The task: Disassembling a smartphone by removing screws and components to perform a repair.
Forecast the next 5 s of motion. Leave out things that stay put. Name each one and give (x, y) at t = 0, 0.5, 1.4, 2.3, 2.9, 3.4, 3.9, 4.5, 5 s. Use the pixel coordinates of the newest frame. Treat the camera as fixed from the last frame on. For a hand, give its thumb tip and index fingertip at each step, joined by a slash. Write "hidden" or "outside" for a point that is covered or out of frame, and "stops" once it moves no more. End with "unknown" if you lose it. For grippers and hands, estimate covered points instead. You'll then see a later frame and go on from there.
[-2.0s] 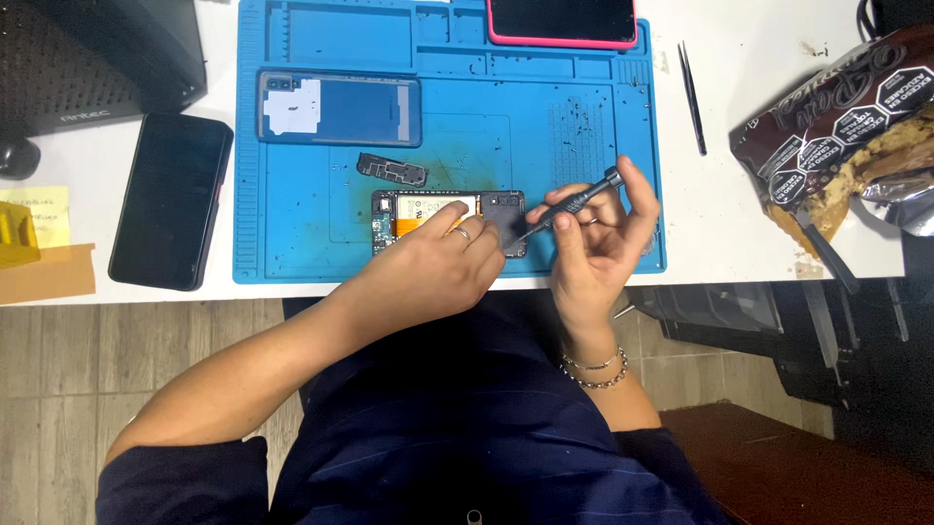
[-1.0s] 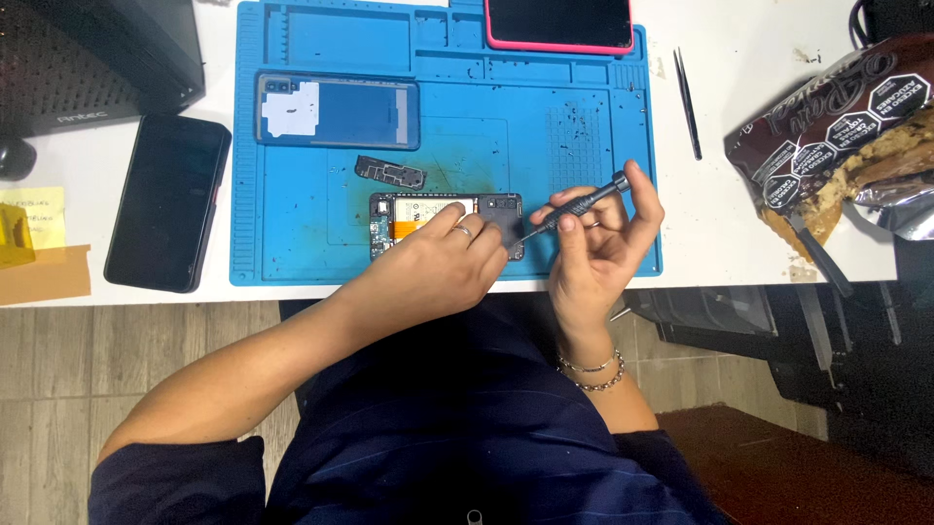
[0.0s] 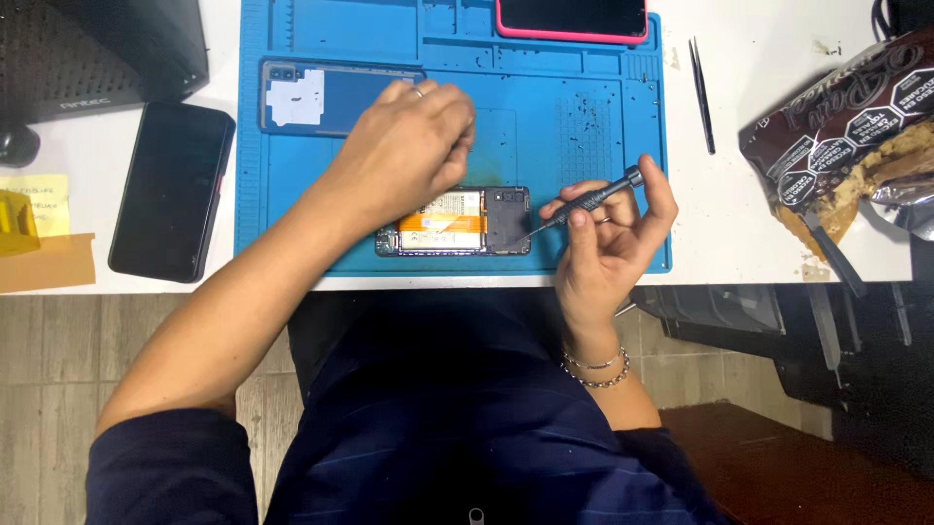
black precision screwdriver: (590, 200) (591, 202) (579, 202) (565, 220) stops
left hand: (453, 145)/(456, 145) (458, 143)/(455, 147) (500, 276)/(515, 250) stops
right hand: (579, 206)/(646, 164) (578, 208)/(645, 165) (565, 212)/(616, 170) (544, 233)/(588, 193) (545, 235)/(584, 198) (550, 233)/(581, 195) (560, 233)/(578, 195) (552, 229)/(582, 182) (559, 238)/(597, 185)

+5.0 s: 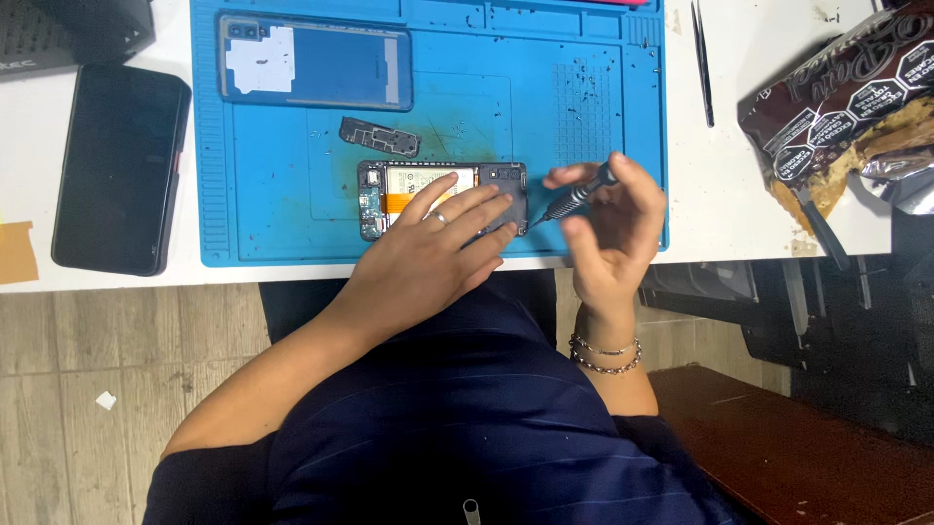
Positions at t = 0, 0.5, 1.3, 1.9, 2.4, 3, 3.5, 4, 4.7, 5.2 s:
black precision screwdriver: (576, 194) (578, 198) (612, 183) (643, 179) (649, 176) (645, 180) (645, 178) (642, 177) (624, 173) (620, 168)
left hand: (498, 259)/(513, 230) (499, 257)/(512, 228) (496, 230)/(505, 242) (535, 237)/(518, 248) (525, 239)/(527, 241) (443, 115)/(446, 116) (439, 114)/(442, 119) (437, 122)/(439, 125) (415, 133)/(437, 127) (488, 234)/(482, 182)
right hand: (569, 219)/(613, 162) (582, 212)/(611, 168) (593, 193)/(669, 145) (632, 180)/(712, 144) (634, 180)/(724, 147) (634, 179)/(715, 145) (633, 178)/(713, 144) (630, 177)/(712, 145) (605, 181)/(693, 132) (599, 180)/(678, 128)

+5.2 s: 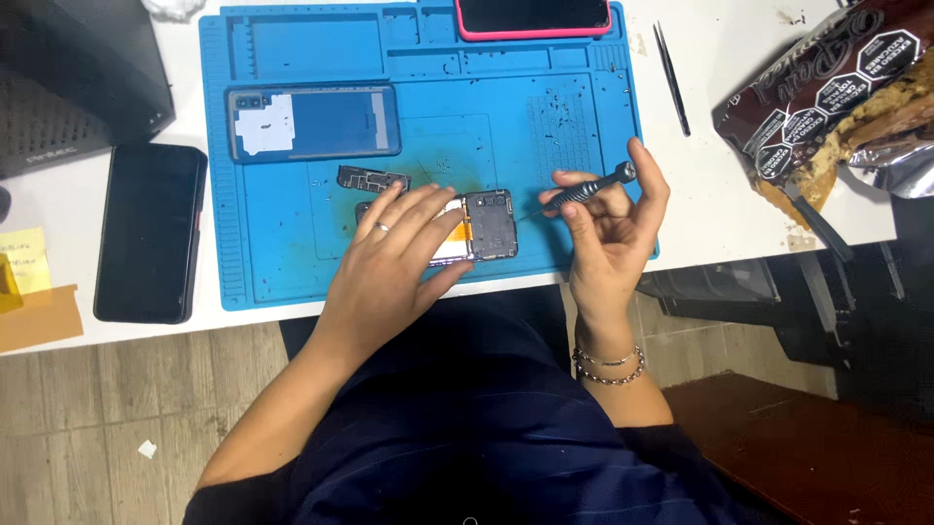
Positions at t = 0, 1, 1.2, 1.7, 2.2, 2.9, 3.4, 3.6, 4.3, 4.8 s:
black precision screwdriver: (585, 190) (584, 190) (581, 191) (585, 192) (586, 192) (593, 194) (600, 195) (611, 199) (612, 204) (593, 191)
black motherboard cover with camera cutouts: (492, 225) (492, 225) (492, 225) (492, 228) (492, 227) (471, 240) (464, 207) (509, 147) (517, 153) (517, 153)
left hand: (472, 261)/(461, 214) (473, 267)/(461, 203) (489, 270)/(479, 207) (495, 260)/(498, 188) (502, 256)/(497, 187) (482, 284)/(462, 191) (470, 244)/(466, 178) (512, 190)/(522, 113) (447, 187)/(444, 108) (382, 278)/(361, 197)
right hand: (567, 202)/(633, 148) (569, 199)/(640, 146) (565, 201)/(635, 147) (567, 204)/(634, 152) (570, 202)/(638, 151) (578, 205)/(646, 155) (584, 207)/(651, 156) (594, 209)/(665, 161) (595, 214)/(670, 172) (577, 195)/(643, 158)

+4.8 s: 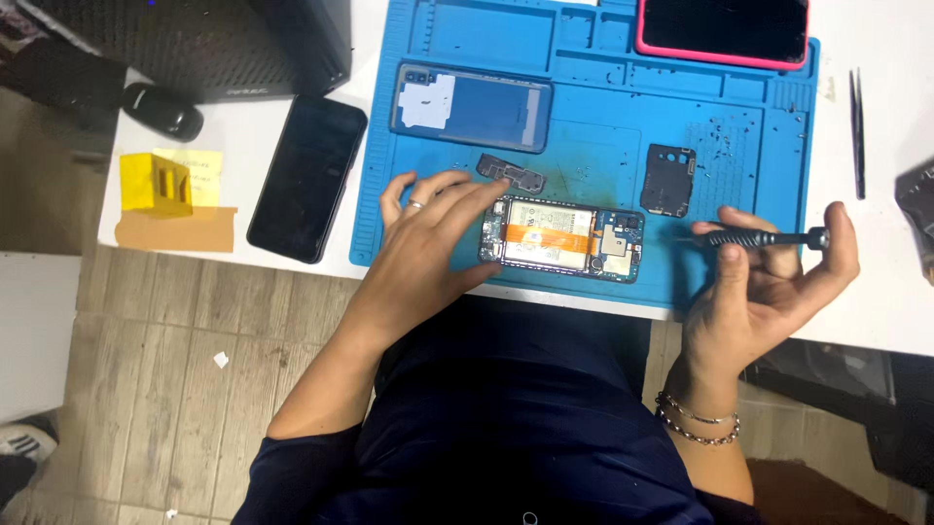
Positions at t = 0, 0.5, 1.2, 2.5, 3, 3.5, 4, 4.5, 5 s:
narrow black speaker module: (511, 174) (511, 174) (513, 174) (502, 223) (500, 225) (501, 224) (501, 227) stops
left hand: (496, 270)/(504, 189) (507, 277)/(508, 189) (487, 177)/(489, 152) (497, 241)/(497, 240) (506, 259)/(501, 241) (502, 259)/(491, 248) (504, 261)/(507, 232) (507, 268)/(504, 225) (507, 270)/(513, 206)
right hand: (731, 238)/(831, 216) (726, 236)/(830, 212) (729, 244)/(828, 215) (725, 237)/(822, 208) (724, 238)/(823, 208) (723, 236)/(820, 208) stops

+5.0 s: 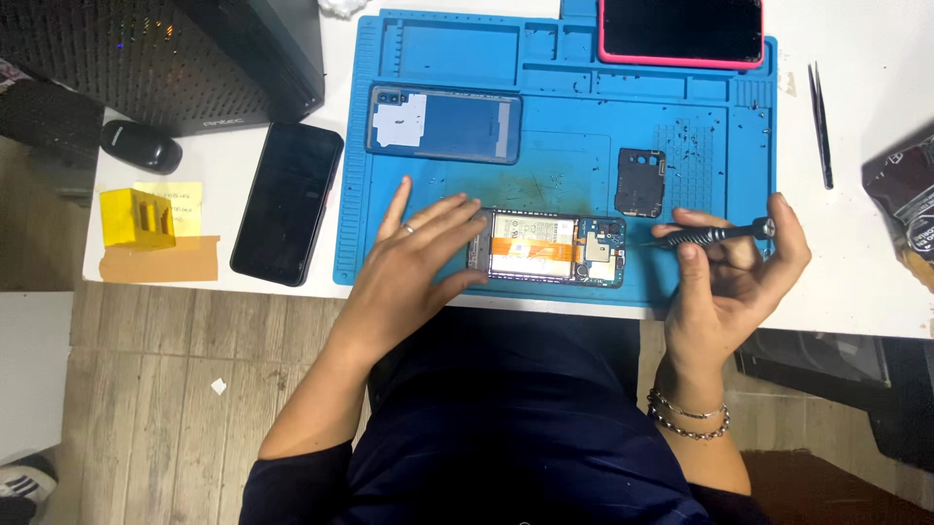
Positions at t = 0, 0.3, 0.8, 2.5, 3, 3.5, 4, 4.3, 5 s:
left hand: (487, 281)/(488, 219) (487, 277)/(488, 225) (484, 277)/(480, 211) outside (634, 161)/(648, 170) unknown

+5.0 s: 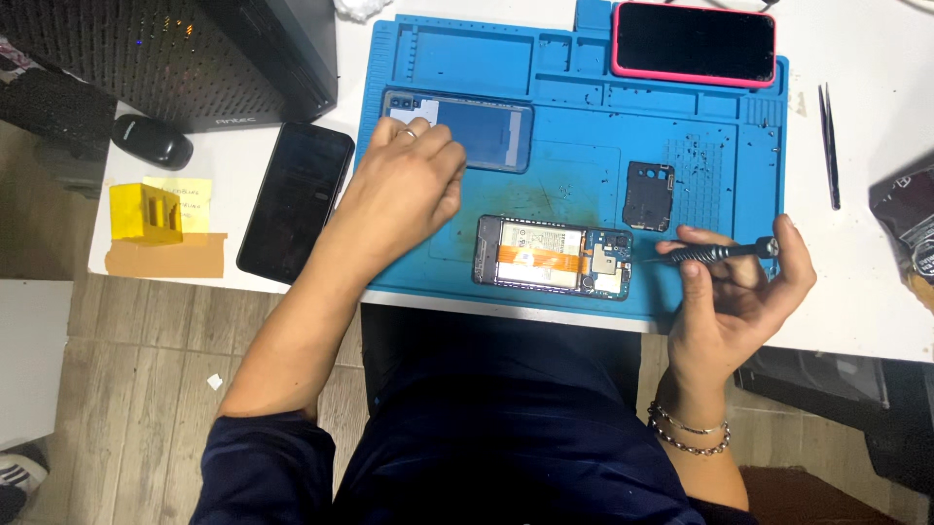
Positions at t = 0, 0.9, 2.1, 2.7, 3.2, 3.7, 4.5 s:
left hand: (448, 180)/(446, 182) (480, 214)/(478, 218) (482, 218)/(481, 220) (483, 217)/(483, 217) (480, 217)/(477, 220) stops

